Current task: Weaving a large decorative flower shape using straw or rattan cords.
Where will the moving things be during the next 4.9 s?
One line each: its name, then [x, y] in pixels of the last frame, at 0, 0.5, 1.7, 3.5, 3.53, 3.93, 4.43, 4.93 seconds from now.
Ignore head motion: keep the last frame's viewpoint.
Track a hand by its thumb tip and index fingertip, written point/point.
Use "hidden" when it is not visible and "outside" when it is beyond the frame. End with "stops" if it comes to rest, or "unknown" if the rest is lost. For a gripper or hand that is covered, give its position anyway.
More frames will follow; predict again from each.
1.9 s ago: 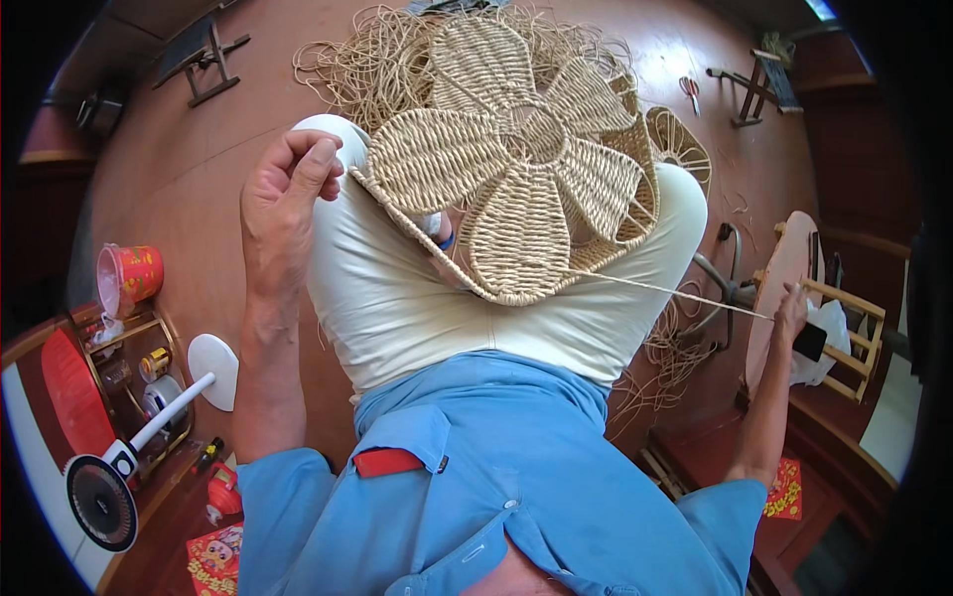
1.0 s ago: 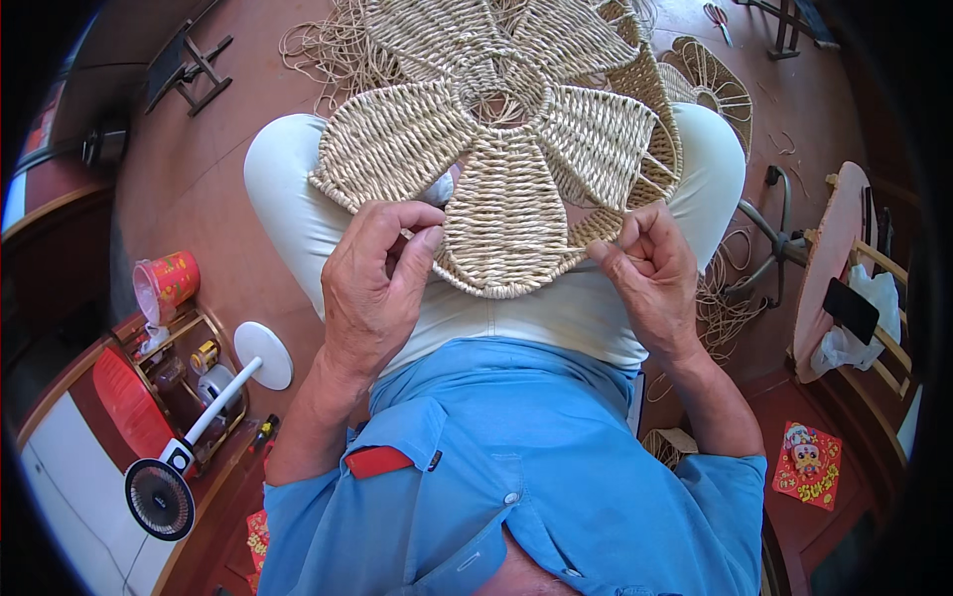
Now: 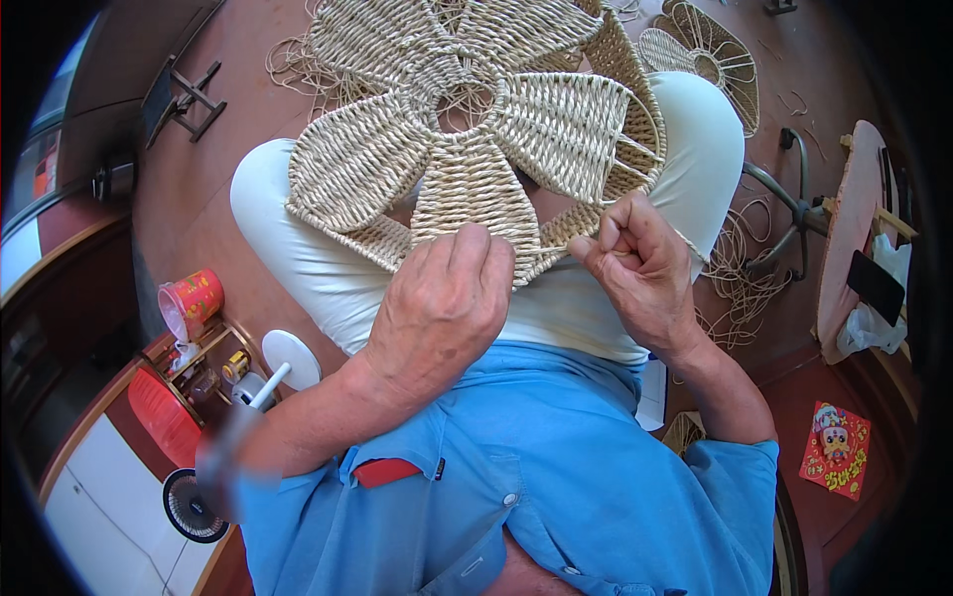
woven flower-shaped basket: [469, 119] [470, 120] [492, 116] [484, 126] stops
short straw cord: [572, 249] [571, 250] [582, 242] [604, 242] [603, 242] [602, 246] [601, 246] [656, 218]
left hand: [478, 272]/[482, 265] [470, 259]/[475, 251] [491, 286]/[495, 247] [412, 242]/[420, 240] [412, 241]/[420, 240] [406, 239]/[414, 239] [378, 262]/[385, 263] [259, 283]/[254, 272]
right hand: [583, 247]/[613, 248] [582, 244]/[609, 245] [591, 237]/[603, 225] [612, 235]/[614, 230] [612, 234]/[614, 228] [607, 241]/[610, 235] [606, 243]/[613, 234] [595, 248]/[610, 249]

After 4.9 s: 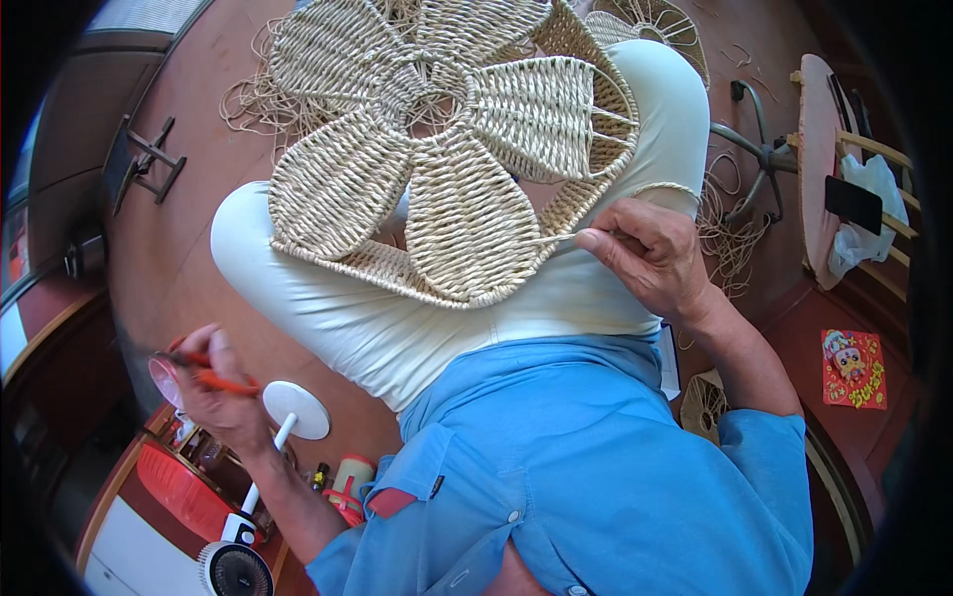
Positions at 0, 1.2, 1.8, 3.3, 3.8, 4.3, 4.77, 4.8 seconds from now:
woven flower-shaped basket: [439, 127] [439, 127] [439, 127] [439, 129] [435, 122] [431, 70] [407, 107] [407, 109]
orange-handled scissors: [201, 370] [429, 272] [439, 267] [251, 335] [374, 278] [321, 213] [186, 188] [185, 187]
short straw cord: [643, 191] [644, 197] [640, 199] [589, 114] [552, 81] [565, 70] [608, 182] [611, 187]
left hand: [230, 346]/[223, 336] [384, 266]/[377, 277] [381, 276]/[377, 282] [283, 318]/[298, 316] [407, 275]/[417, 289] [340, 213]/[336, 226] [225, 170]/[219, 185] [226, 171]/[218, 183]
right hand: [585, 237]/[601, 235] [576, 236]/[591, 239] [575, 247]/[589, 248] [598, 89]/[569, 62] [550, 68]/[534, 54] [557, 71]/[548, 57] [496, 194]/[475, 154] [497, 204]/[473, 161]

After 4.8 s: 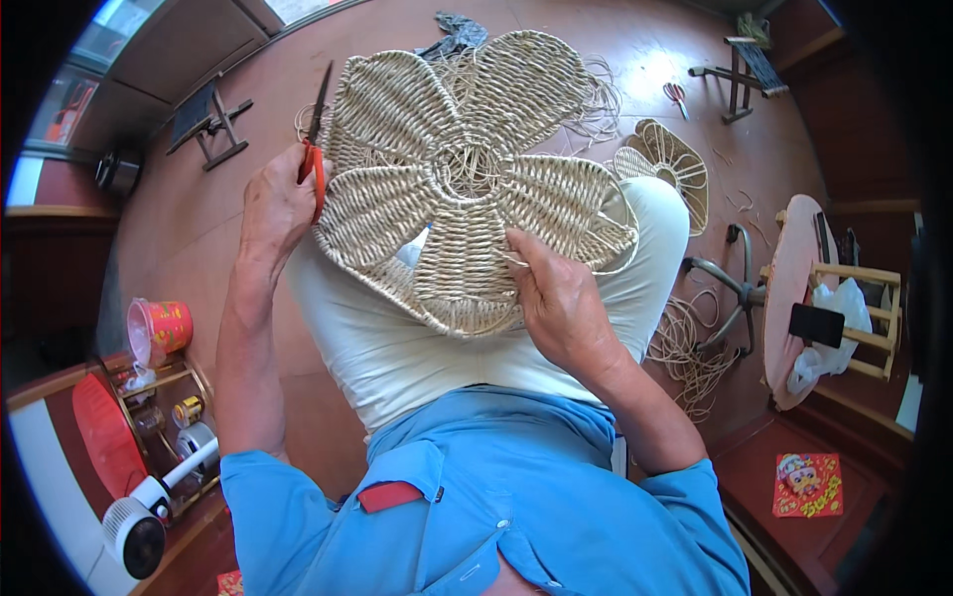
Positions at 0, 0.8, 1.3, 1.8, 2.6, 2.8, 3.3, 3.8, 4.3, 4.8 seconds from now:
woven flower-shaped basket: [471, 182] [471, 183] [472, 208] [472, 209] [538, 197] [542, 196] [538, 155] [462, 195] [480, 197] [477, 207]
orange-handled scissors: [313, 149] [334, 138] [362, 131] [354, 141] [392, 362] [419, 370] [376, 324] [335, 338] stops
short straw cord: [603, 271] [630, 214] [581, 251] [593, 273] hidden hidden hidden [384, 238] [544, 198] [566, 205]
left hand: [326, 162]/[310, 169] [320, 162]/[320, 150] [344, 154]/[345, 139] [357, 162]/[353, 162] [396, 366]/[397, 371] [424, 379]/[423, 382] [373, 325]/[366, 327] [335, 129]/[336, 118] [347, 160]/[342, 163] [335, 190]/[330, 191]
right hand: [520, 265]/[513, 231] [619, 194]/[606, 168] [611, 241]/[601, 221] [615, 227]/[601, 207] [649, 190]/[640, 182] [646, 197]/[638, 188] [621, 204]/[620, 192] [604, 223]/[592, 206] [591, 193]/[587, 178] [603, 180]/[592, 172]

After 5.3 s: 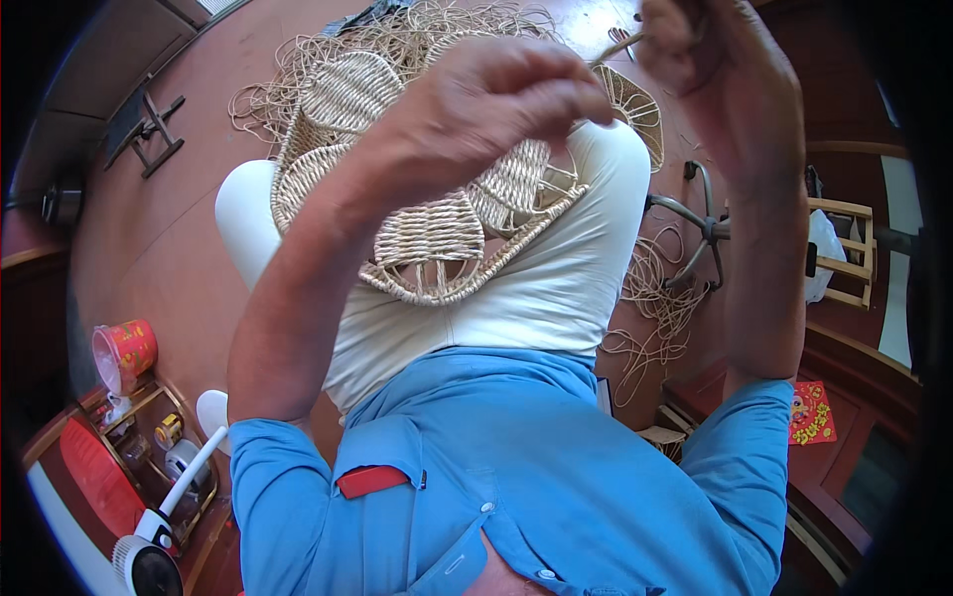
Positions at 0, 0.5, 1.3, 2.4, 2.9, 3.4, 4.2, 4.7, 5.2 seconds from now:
woven flower-shaped basket: [417, 194] [417, 194] [417, 194] [417, 194] [417, 194] [417, 194] [417, 194] [415, 158] [415, 155]
short straw cord: [614, 51] [322, 110] [248, 367] stops
long straw cord: [283, 316] [283, 316] [283, 316] [307, 302] [212, 322] [401, 270] [402, 310] [343, 294] [284, 365]
left hand: [558, 75]/[571, 67] [142, 243]/[160, 247] [365, 362]/[364, 362] [406, 313]/[400, 320] [341, 287]/[342, 292] [340, 326]/[355, 296] [400, 349]/[412, 348] [373, 317]/[395, 324] [376, 298]/[403, 297]
right hand: outside [599, 18]/[581, 34] [618, 93]/[615, 109] [638, 118]/[636, 137] [633, 118]/[631, 138] [493, 255]/[471, 234] [479, 312]/[465, 315] [447, 304]/[435, 277] [429, 286]/[421, 266]

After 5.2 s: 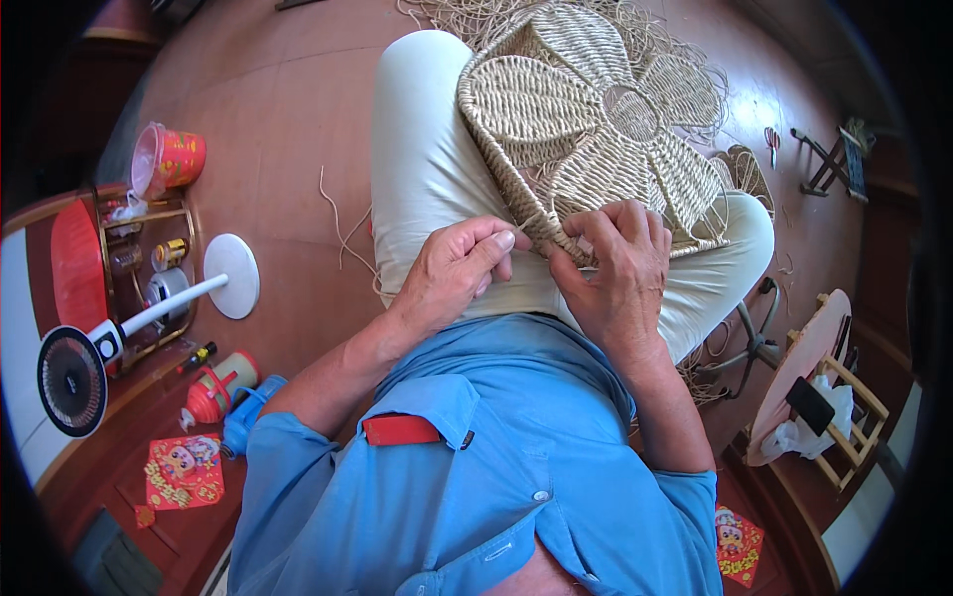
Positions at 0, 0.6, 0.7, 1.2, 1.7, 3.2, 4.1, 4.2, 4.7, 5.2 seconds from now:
long straw cord: [529, 247] [534, 239] [534, 237] [533, 238] [531, 237] [547, 231] [543, 232] [544, 232] [560, 227] [607, 249]
left hand: [508, 234]/[525, 248] [508, 247]/[520, 244] [506, 246]/[519, 243] [504, 247]/[515, 244] [503, 246]/[513, 243] [537, 232]/[531, 226] [537, 232]/[527, 227] [535, 234]/[523, 226] [524, 217]/[529, 199] [548, 243]/[572, 232]
right hand: [562, 253]/[572, 230] [559, 244]/[570, 228] [556, 243]/[571, 227] [558, 242]/[569, 225] [557, 240]/[569, 222] [561, 242]/[570, 228] [577, 224]/[565, 208] [572, 225]/[574, 226] [609, 242]/[610, 230] [679, 266]/[676, 262]

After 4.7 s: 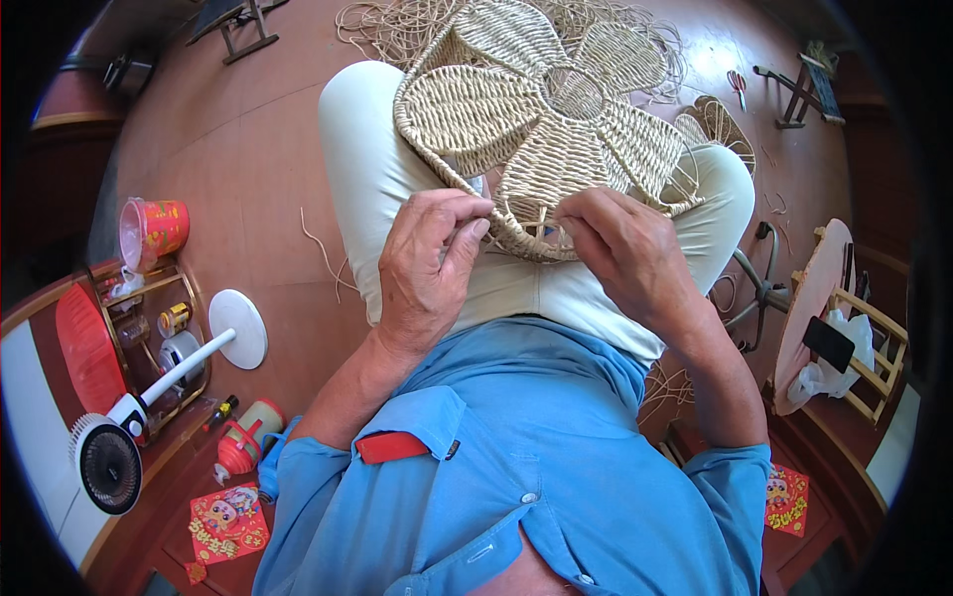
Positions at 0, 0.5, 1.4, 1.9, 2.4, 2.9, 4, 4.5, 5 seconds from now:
long straw cord: [529, 223] [587, 235] [557, 233] [557, 237] [572, 248] [568, 258] [602, 227] stops
left hand: [485, 224]/[485, 205] [514, 244]/[534, 229] [529, 267]/[545, 239] [530, 264]/[544, 237] [534, 263]/[545, 237] [534, 262]/[542, 237] [585, 239]/[570, 232] [589, 231]/[576, 226] [585, 235]/[577, 226]
right hand: [573, 231]/[572, 218] [653, 238]/[650, 234] [579, 237]/[582, 192] [577, 236]/[593, 184] [597, 252]/[615, 236] [592, 272]/[625, 268] [618, 233]/[618, 220] stops

